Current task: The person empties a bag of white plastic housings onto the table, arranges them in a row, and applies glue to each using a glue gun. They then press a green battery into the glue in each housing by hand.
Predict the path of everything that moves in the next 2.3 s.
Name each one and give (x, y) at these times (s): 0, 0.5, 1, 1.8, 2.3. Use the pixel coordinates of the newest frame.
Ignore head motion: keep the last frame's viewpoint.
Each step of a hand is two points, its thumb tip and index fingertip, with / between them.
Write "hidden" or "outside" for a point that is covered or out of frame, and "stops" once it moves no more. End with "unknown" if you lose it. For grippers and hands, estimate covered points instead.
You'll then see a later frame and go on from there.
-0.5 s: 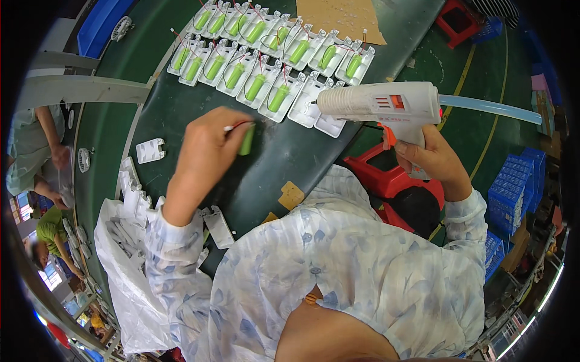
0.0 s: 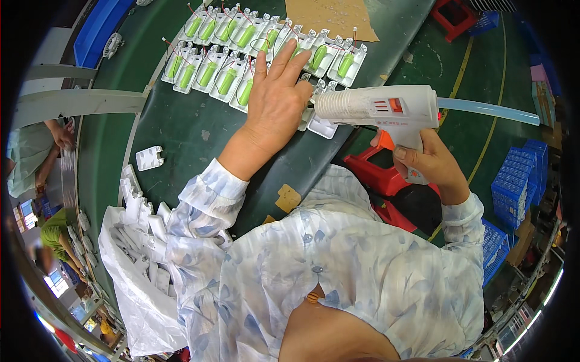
white hot glue gun: (391, 110) (384, 101) (402, 104) (412, 99) (410, 123)
green battery with wire: (267, 129) (298, 112) stops
white plastic housing: (218, 236) (218, 236) (213, 226) (178, 181) (178, 181)
left hand: (299, 93)/(303, 91) (250, 143)/(254, 128) (244, 248)/(235, 224) (214, 231)/(211, 224) (230, 206)/(230, 197)
right hand: (395, 151)/(383, 136) (386, 140)/(379, 131) (402, 141)/(389, 135) (414, 137)/(395, 118) (412, 159)/(402, 148)

